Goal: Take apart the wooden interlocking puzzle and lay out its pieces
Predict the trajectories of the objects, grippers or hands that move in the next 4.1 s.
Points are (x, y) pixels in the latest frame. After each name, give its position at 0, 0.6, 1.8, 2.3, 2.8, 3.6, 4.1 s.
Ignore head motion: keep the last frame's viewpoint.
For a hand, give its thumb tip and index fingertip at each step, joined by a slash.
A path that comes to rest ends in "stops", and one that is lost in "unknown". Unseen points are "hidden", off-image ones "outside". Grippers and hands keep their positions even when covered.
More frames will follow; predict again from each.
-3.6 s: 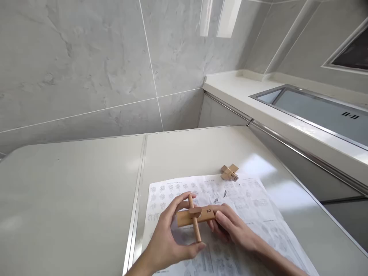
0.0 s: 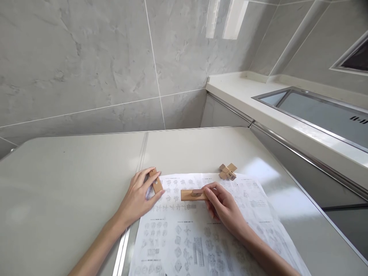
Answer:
flat wooden slat with oval slot: (195, 195) (195, 197) (186, 208) (185, 207) (187, 209) stops
flat notched wooden slat marked 3: (197, 192) (197, 194) (186, 217) (183, 203) (186, 203) (186, 196) (186, 198)
left hand: (162, 189)/(162, 173) (174, 209)/(187, 190) (193, 242)/(189, 201) (184, 222)/(187, 206) (185, 222)/(185, 209) (182, 215)/(186, 209) (185, 216)/(190, 207)
right hand: (206, 188)/(204, 197) (205, 189)/(202, 197) (198, 211)/(191, 206) (196, 212)/(189, 209) (189, 221)/(188, 210) (195, 212)/(191, 212) (194, 214)/(191, 212)

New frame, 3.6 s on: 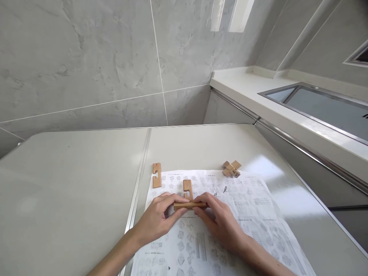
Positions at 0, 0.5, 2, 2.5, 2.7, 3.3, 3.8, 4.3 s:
flat wooden slat with oval slot: (190, 205) (190, 206) (175, 240) (195, 206) (199, 198) (196, 201) (194, 206) (184, 201)
flat notched wooden slat marked 3: (188, 192) (189, 193) (177, 206) (174, 198) (177, 200) (177, 203) (179, 203) (175, 201)
left hand: (185, 210)/(189, 204) (188, 211)/(192, 203) (180, 202)/(162, 218) (178, 196)/(168, 218) (179, 198)/(167, 220) (178, 198)/(165, 219) (181, 201)/(168, 216) (193, 219)/(177, 208)
right hand: (198, 208)/(194, 207) (196, 209)/(194, 207) (186, 245)/(183, 240) (201, 203)/(203, 206) (203, 197)/(207, 201) (198, 201)/(206, 206) (198, 204)/(201, 209) (197, 212)/(191, 209)

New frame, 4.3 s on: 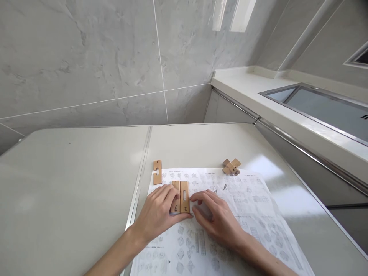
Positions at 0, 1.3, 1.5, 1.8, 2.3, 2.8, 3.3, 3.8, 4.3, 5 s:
flat wooden slat with oval slot: (185, 197) (179, 174) (177, 172) (173, 169) stops
flat notched wooden slat marked 3: (176, 196) (171, 173) (169, 171) (166, 168) stops
notched wooden block marked 2: (233, 168) (233, 168) (233, 168) (233, 168) (233, 168) (220, 173) (194, 208) stops
notched wooden crossbar block: (236, 163) (236, 163) (236, 163) (236, 163) (236, 163) (223, 167) (185, 208) (181, 209) (182, 206) (183, 204)
wide-notched wooden block: (227, 170) (227, 170) (227, 170) (227, 170) (227, 170) (215, 174) (189, 221) (188, 218) stops
left hand: (193, 215)/(178, 204) (172, 187)/(182, 184) (170, 184)/(179, 180) (172, 184)/(178, 176) (174, 191)/(184, 185) (176, 192)/(185, 189) (200, 243)/(200, 206) (197, 242)/(190, 202) (196, 237)/(186, 204) (199, 231)/(190, 210)
right hand: (197, 208)/(191, 204) (198, 207)/(193, 211) (198, 207)/(192, 211) (198, 205)/(194, 210) (230, 175)/(232, 164) (228, 175)/(224, 179) (202, 220)/(199, 230) (199, 217)/(201, 210) (195, 216)/(196, 211) (191, 223)/(189, 199)

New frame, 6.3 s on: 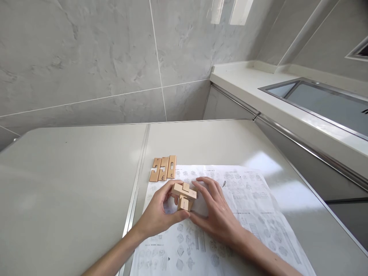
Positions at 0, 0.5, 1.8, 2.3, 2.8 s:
notched wooden crossbar block: (185, 192) (188, 198) (203, 189) (203, 193) (200, 199)
left hand: (193, 212)/(186, 189) (197, 222)/(189, 191) (193, 212)/(186, 186) (185, 207)/(184, 189) (186, 222)/(191, 193)
right hand: (190, 209)/(191, 185) (199, 205)/(191, 203) (208, 193)/(214, 202) (207, 202)/(215, 207) (205, 210)/(207, 209)

